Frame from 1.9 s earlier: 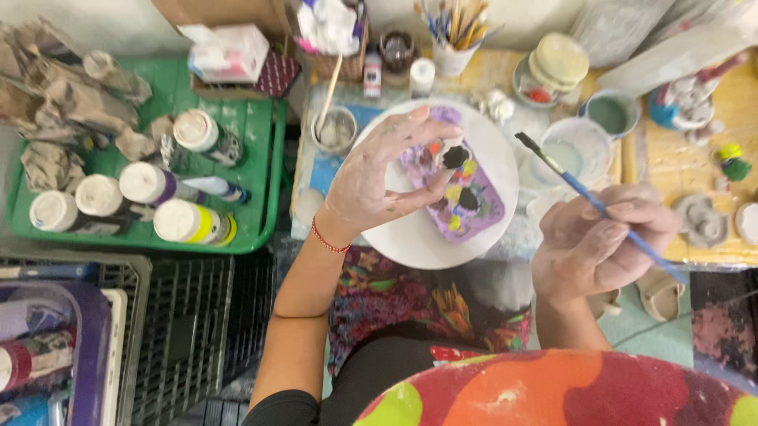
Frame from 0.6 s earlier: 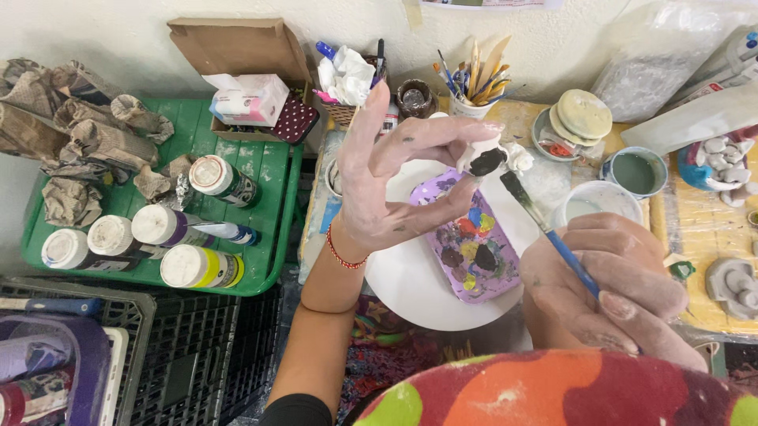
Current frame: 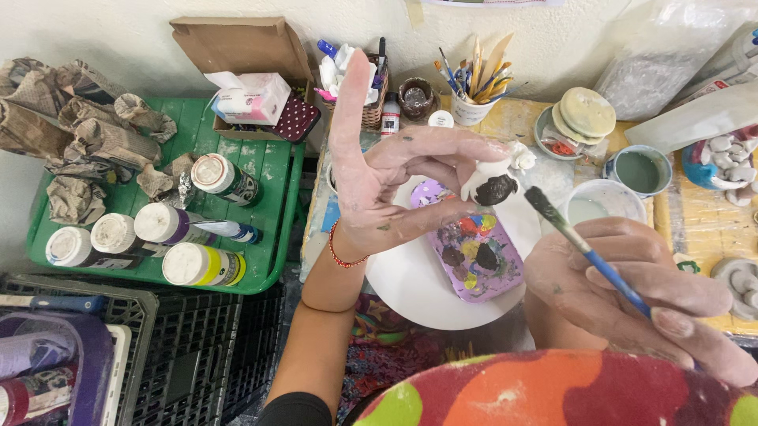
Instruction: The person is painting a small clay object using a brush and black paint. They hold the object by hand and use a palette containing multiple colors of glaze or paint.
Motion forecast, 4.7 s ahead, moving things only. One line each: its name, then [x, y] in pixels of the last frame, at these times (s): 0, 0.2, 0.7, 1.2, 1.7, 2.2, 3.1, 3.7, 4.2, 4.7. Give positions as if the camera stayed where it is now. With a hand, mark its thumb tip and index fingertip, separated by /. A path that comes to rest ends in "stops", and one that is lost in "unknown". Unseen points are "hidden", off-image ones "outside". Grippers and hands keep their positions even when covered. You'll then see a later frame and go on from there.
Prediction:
small white and black clay figurine: [491, 185] [498, 180] [495, 157] [502, 152] [504, 157] [502, 157] [481, 122] [478, 118] stops
blue-handled paintbrush: [614, 278] [653, 245] [666, 116] [653, 113] [657, 112] [657, 113] [628, 226] [589, 240] [604, 246] [584, 247]
left hand: [471, 200]/[346, 53] [477, 198]/[360, 46] [466, 172]/[352, 3] [473, 171]/outside [476, 177]/outside [472, 185]/outside [469, 146]/[359, 48] [463, 144]/[364, 52] [461, 141]/[347, 50] [465, 138]/[360, 48]
right hand: [665, 362]/[660, 297] [665, 318]/[663, 277] [524, 177]/[643, 162] [501, 183]/[636, 161] [507, 171]/[639, 154] [505, 178]/[639, 155] [651, 225]/outside [596, 229]/[647, 221] [624, 240]/[659, 234] [587, 249]/[640, 240]

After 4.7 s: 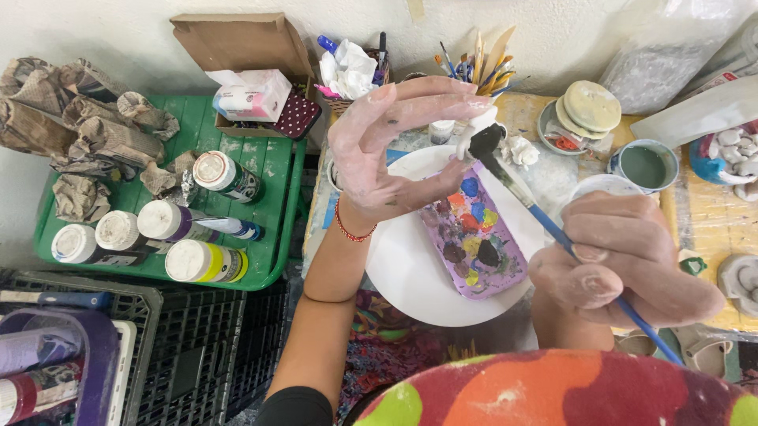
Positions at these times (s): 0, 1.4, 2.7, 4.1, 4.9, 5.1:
small white and black clay figurine: [482, 136] [482, 134] [484, 132] [496, 133] stops
blue-handled paintbrush: [580, 257] [600, 259] [578, 258] [582, 252] stops
left hand: [471, 159]/[386, 80] [470, 158]/[383, 81] [470, 157]/[392, 73] [478, 158]/[417, 89] [479, 155]/[421, 94] [478, 155]/[421, 95]
right hand: [582, 257]/[631, 250] [619, 261]/[658, 242] [601, 289]/[623, 257] [586, 263]/[616, 236] [578, 251]/[604, 229] [585, 273]/[615, 238]

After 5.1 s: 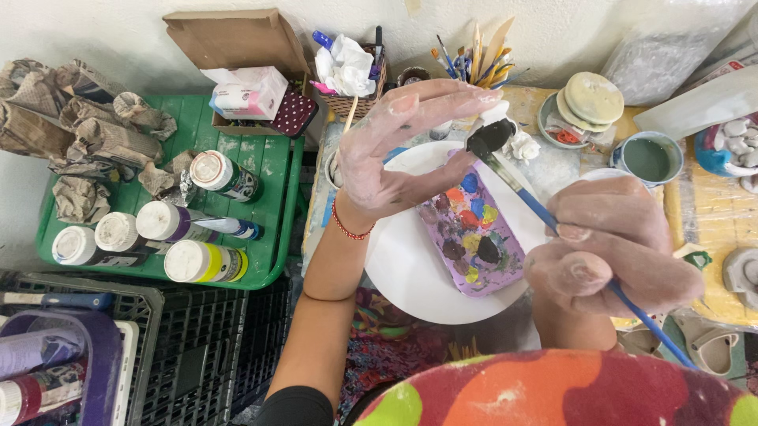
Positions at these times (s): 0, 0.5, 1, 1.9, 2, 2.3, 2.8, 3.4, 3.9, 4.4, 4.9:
blue-handled paintbrush: [580, 252] [571, 251] [570, 249] [581, 248] [579, 250] [574, 246] [582, 249] [571, 252] [585, 256] [621, 248] [614, 265]
left hand: [475, 154]/[415, 94] [478, 152]/[419, 93] [478, 144]/[440, 93] [478, 143]/[443, 99] [479, 144]/[444, 96] [477, 146]/[438, 86] [477, 148]/[415, 72] [468, 149]/[410, 67] [470, 153]/[408, 71] [468, 154]/[418, 73] [470, 154]/[399, 62]
right hand: [582, 271]/[612, 236] [562, 270]/[597, 232] [557, 264]/[596, 231] [576, 255]/[606, 229] [580, 258]/[602, 231] [579, 245]/[607, 226] [588, 268]/[626, 243] [548, 249]/[608, 254] [589, 255]/[624, 247] [641, 241]/[667, 215] [623, 261]/[637, 236]

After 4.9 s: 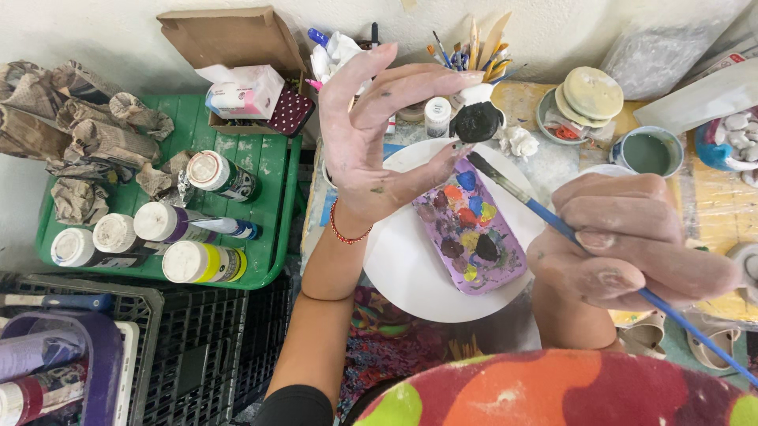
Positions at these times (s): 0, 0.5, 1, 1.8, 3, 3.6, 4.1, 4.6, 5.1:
small white and black clay figurine: [476, 117] [474, 120] [478, 132] [487, 134] [489, 143] stops
blue-handled paintbrush: [610, 265] [616, 237] [624, 246] [629, 248] [633, 253] [630, 250] [638, 240] [633, 254] [618, 275]
left hand: [462, 152]/[386, 58] [461, 154]/[383, 52] [460, 157]/[410, 89] [468, 155]/[438, 120] [466, 155]/[460, 129] [466, 156]/[456, 130] [471, 147]/[467, 134] [469, 156]/[459, 133] [468, 158]/[465, 136]
right hand: [619, 262]/[634, 235] [642, 230]/[642, 217] [673, 251]/[660, 222] [657, 240]/[665, 218] [672, 247]/[676, 221] [669, 239]/[674, 221] [682, 238]/[677, 208] [684, 249]/[680, 208] [644, 272]/[678, 234]

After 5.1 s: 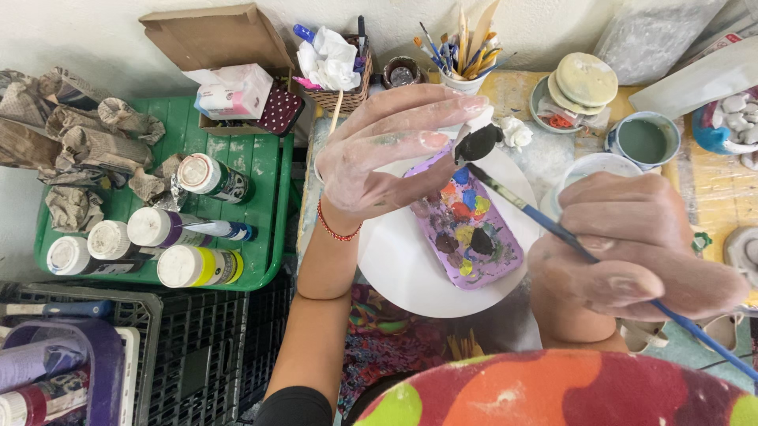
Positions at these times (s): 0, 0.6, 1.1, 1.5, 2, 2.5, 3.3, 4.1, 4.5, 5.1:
small white and black clay figurine: [477, 137] [481, 139] [483, 135] [483, 135] [489, 131] [491, 140] [482, 130] [484, 149] stops
blue-handled paintbrush: [609, 269] [605, 249] [582, 258] [588, 263] [561, 261] [620, 230] [603, 268] [619, 187] [626, 166] [634, 196]
left hand: [455, 151]/[446, 129] [458, 148]/[450, 131] [463, 150]/[454, 124] [465, 146]/[450, 129] [471, 145]/[457, 130] [470, 153]/[463, 133] [466, 136]/[450, 126] [461, 172]/[450, 137] [467, 186]/[455, 155] [466, 178]/[450, 151]
right hand: [635, 264]/[670, 224] [633, 257]/[645, 221] [589, 264]/[626, 233] [575, 253]/[624, 241] [528, 238]/[609, 250] [673, 243]/[681, 200] [597, 250]/[619, 225] [726, 208]/[648, 167] [697, 152]/[650, 149] [736, 211]/[669, 182]

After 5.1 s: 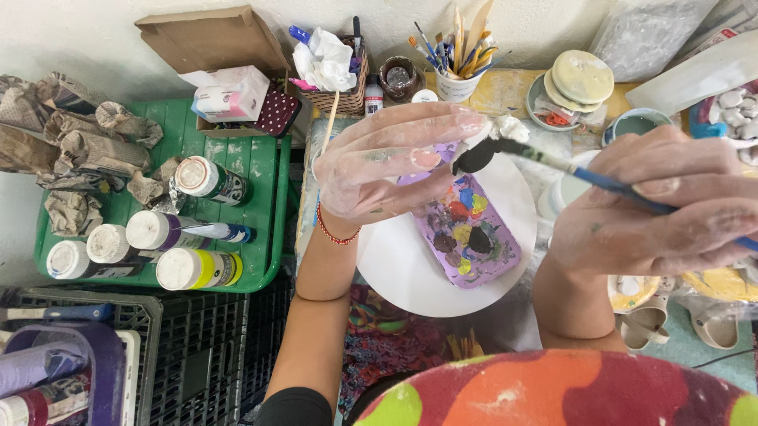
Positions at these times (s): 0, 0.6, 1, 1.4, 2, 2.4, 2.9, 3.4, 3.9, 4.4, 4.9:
small white and black clay figurine: [475, 150] [478, 157] [479, 152] [484, 144] [488, 142] [487, 142] [489, 142] stops
blue-handled paintbrush: [628, 193] [627, 168] [637, 182] [615, 263] [616, 260] [618, 248] [630, 234] [625, 232] [623, 252] [632, 215] [624, 254]
left hand: [459, 177]/[441, 150] [464, 187]/[445, 160] [462, 176]/[446, 151] [468, 174]/[454, 153] [471, 169]/[467, 153] [468, 170]/[462, 151] [471, 171]/[463, 153] stops
right hand: [728, 207]/[663, 178] [612, 159]/[706, 158] [743, 189]/[675, 174] [638, 284]/[642, 229] [634, 277]/[640, 228] [651, 266]/[670, 213] [674, 252]/[663, 213] [677, 256]/[672, 213] [651, 259]/[658, 222] [694, 224]/[678, 189] [661, 265]/[662, 228]

